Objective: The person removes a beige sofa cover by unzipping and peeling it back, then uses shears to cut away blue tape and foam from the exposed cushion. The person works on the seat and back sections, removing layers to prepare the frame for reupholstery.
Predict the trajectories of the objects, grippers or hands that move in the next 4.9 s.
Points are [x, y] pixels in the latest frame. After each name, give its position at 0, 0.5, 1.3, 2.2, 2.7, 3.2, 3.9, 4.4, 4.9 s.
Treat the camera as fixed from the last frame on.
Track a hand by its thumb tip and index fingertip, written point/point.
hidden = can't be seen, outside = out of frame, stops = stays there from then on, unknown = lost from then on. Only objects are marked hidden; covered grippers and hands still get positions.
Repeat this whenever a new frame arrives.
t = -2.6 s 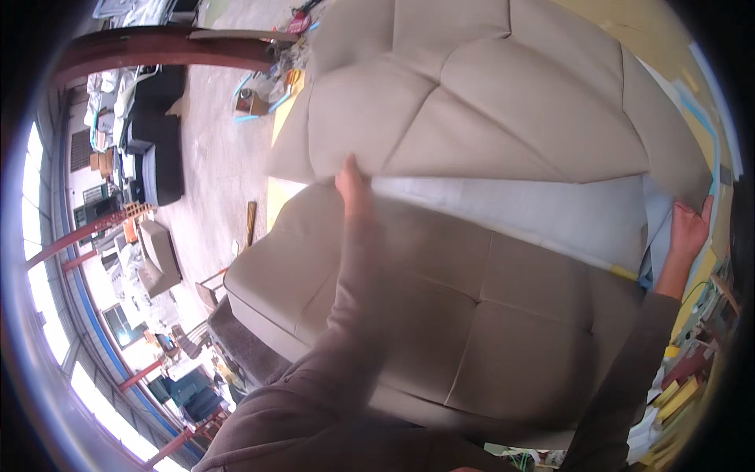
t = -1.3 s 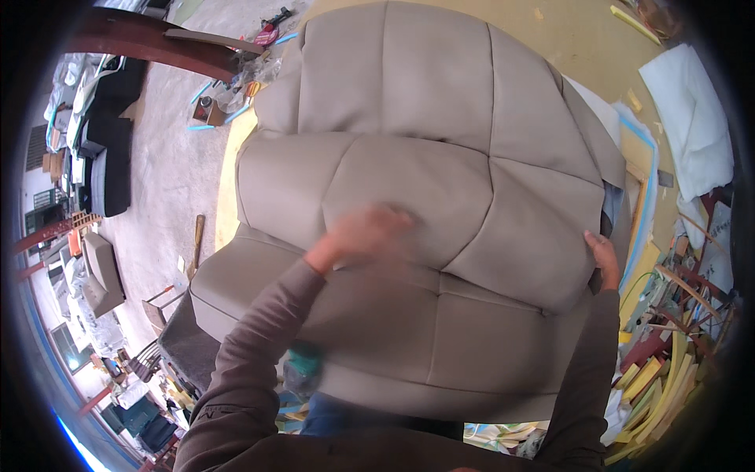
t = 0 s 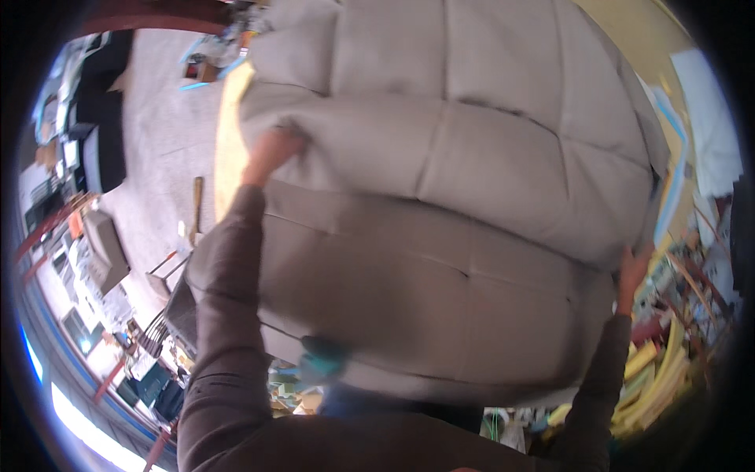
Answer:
beige leather sofa backrest cover: [454, 118] [474, 115] [454, 116] [451, 112] [401, 74] [405, 78] [490, 115] [497, 121] [466, 124]
left hand: [301, 142]/[295, 143] [406, 171]/[427, 133] [439, 227]/[443, 214] [407, 193]/[404, 178] [409, 151]/[409, 137] [391, 155]/[391, 150] [436, 117]/[425, 95] [409, 120]/[400, 95] [332, 43]/[296, 13]
right hand: [629, 242]/[650, 238] [523, 208]/[534, 174] [527, 199]/[523, 170] [516, 212]/[513, 198] [494, 207]/[509, 175] [491, 208]/[497, 180] [520, 213]/[514, 203] [626, 158]/[631, 167] [636, 151]/[631, 148]

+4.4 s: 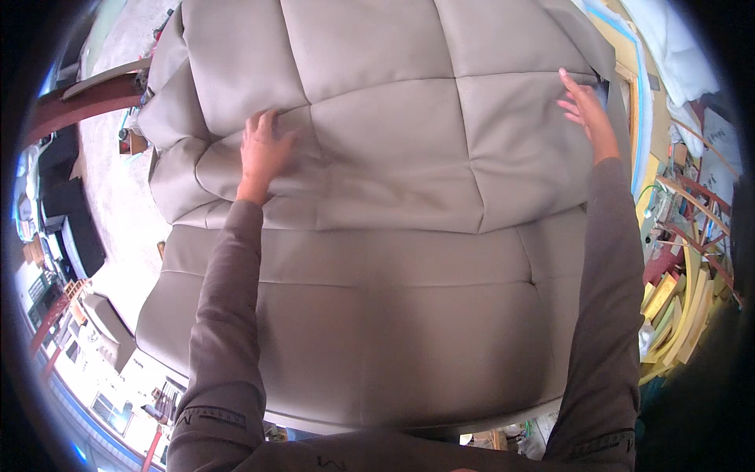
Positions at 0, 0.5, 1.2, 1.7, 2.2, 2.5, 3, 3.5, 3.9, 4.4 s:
beige leather sofa backrest cover: [389, 94] [346, 112] [377, 116] [342, 107] [339, 95] [361, 101] [344, 103] [359, 108] [345, 108] [336, 105]
left hand: [289, 132]/[272, 110] [202, 86]/[162, 73] [220, 87]/[192, 84] [204, 94]/[184, 78] [209, 33]/[202, 27] [297, 185]/[297, 154] [324, 126]/[318, 130] [346, 123]/[347, 128] [337, 169]/[332, 137] [360, 216]/[362, 212]
right hand: [566, 78]/[581, 89] [576, 66]/[573, 68] [629, 124]/[641, 118] [450, 165]/[445, 126] [412, 203]/[409, 185] [395, 139]/[401, 141] [374, 212]/[355, 176] [374, 190]/[365, 147] [390, 159]/[382, 157] [418, 217]/[412, 211]

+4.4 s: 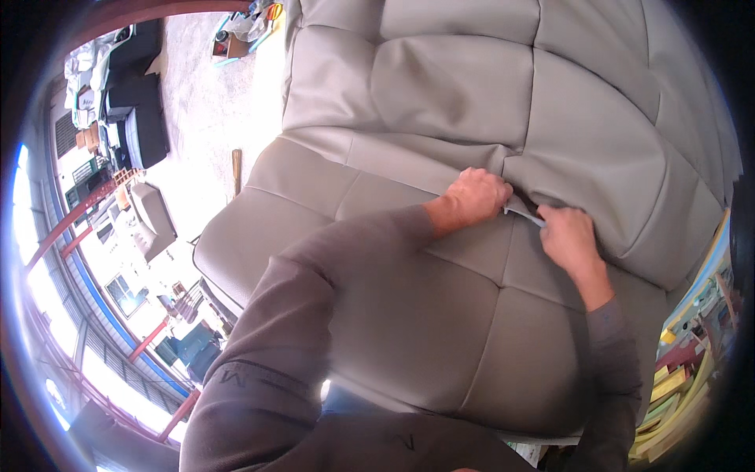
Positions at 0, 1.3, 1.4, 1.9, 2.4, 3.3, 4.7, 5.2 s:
beige leather sofa backrest cover: [507, 83] [513, 78] [512, 82] [494, 90] [485, 113] [500, 87] [455, 82] [456, 76]
left hand: [494, 203]/[496, 198] [500, 205]/[507, 191] [452, 121]/[462, 101] outside [367, 6]/outside [365, 153]/[375, 141] [375, 127]/[385, 117] [396, 154]/[395, 152]
right hand: [550, 228]/[546, 219] [591, 122]/[614, 88] [604, 87]/[630, 59] [596, 34]/[600, 24] [592, 29]/[600, 19] [564, 188]/[552, 172] [442, 89]/[444, 86] [437, 156]/[432, 151]

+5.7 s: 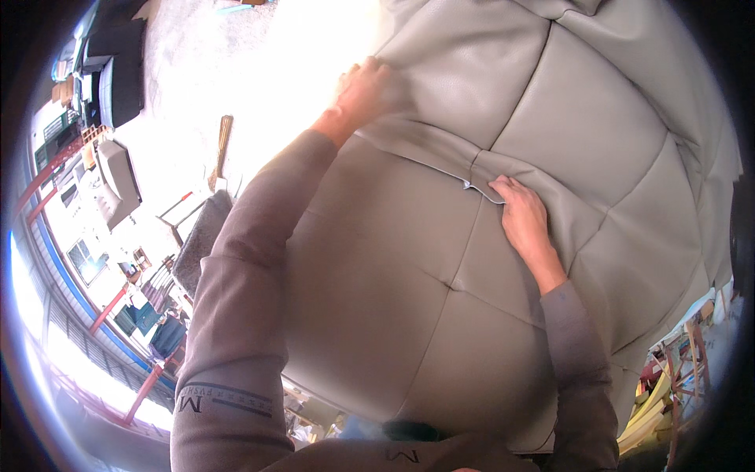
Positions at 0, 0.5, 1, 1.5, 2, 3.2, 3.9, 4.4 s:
beige leather sofa backrest cover: [554, 124] [538, 134] [537, 135] [559, 123] [556, 122] [557, 121] [547, 128] [548, 126]
left hand: [391, 106]/[387, 73] [362, 54]/[360, 53] [372, 97]/[371, 90] [406, 165]/[411, 140] [454, 151]/[447, 145] [445, 179]/[458, 181] [458, 162]/[454, 160] [450, 177]/[446, 176]
right hand: [514, 200]/[496, 184] [489, 228]/[471, 220] [493, 223]/[476, 216] [521, 193]/[507, 184] [538, 158]/[521, 153] [505, 207]/[497, 186] [488, 187]/[481, 178] [492, 185]/[483, 181]

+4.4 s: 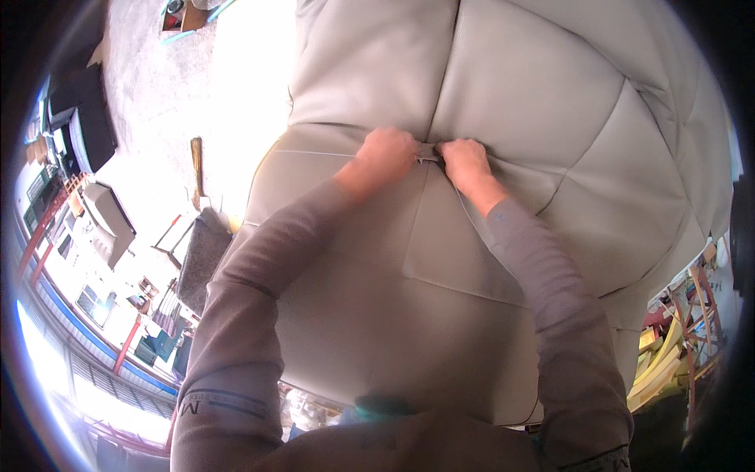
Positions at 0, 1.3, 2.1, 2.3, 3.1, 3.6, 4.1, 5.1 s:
beige leather sofa backrest cover: [501, 88] [487, 93] [492, 102] [490, 96] [512, 96] [531, 101] [520, 96] [526, 97]
left hand: [406, 159]/[402, 159] [338, 143]/[330, 147] [354, 137]/[347, 136] [351, 143]/[343, 141] [401, 144]/[377, 142] [467, 182]/[455, 173] [471, 182]/[466, 178] [521, 197]/[493, 172]
right hand: [453, 159]/[444, 156] [431, 157]/[428, 158] [427, 162]/[423, 165] [430, 163]/[426, 166] [435, 166]/[441, 160] [541, 208]/[536, 197] [535, 196]/[530, 194] [538, 185]/[531, 183]

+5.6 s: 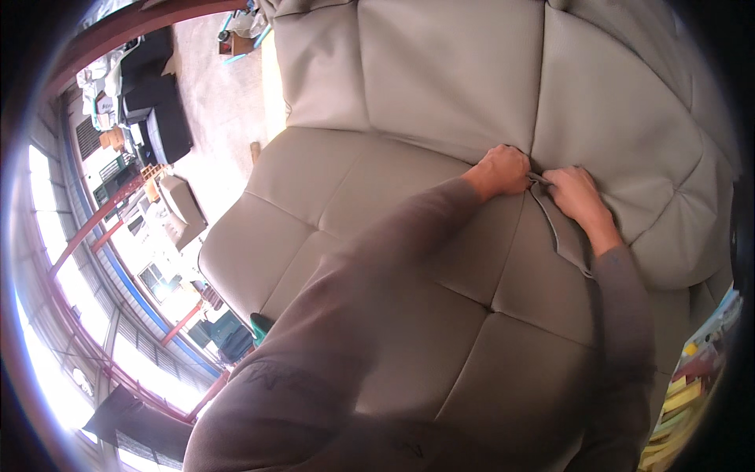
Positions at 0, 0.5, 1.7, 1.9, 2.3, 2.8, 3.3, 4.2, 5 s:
beige leather sofa backrest cover: [507, 83] [527, 93] [511, 98] [512, 100] [512, 98] [540, 90] [571, 83] [588, 101] [592, 116]
left hand: [525, 181]/[514, 172] [513, 188]/[512, 190] [474, 178]/[474, 175] [476, 178]/[476, 172] [477, 183]/[471, 184] [525, 188]/[523, 190] [534, 198]/[530, 184] [605, 224]/[590, 199] [586, 202]/[583, 192]
right hand: [556, 185]/[550, 186] [550, 193]/[541, 189] [545, 195]/[541, 193] [544, 196]/[539, 195] [537, 188]/[534, 187] [558, 212]/[556, 192] [642, 226]/[647, 206] [660, 245]/[658, 232] [633, 221]/[634, 196]

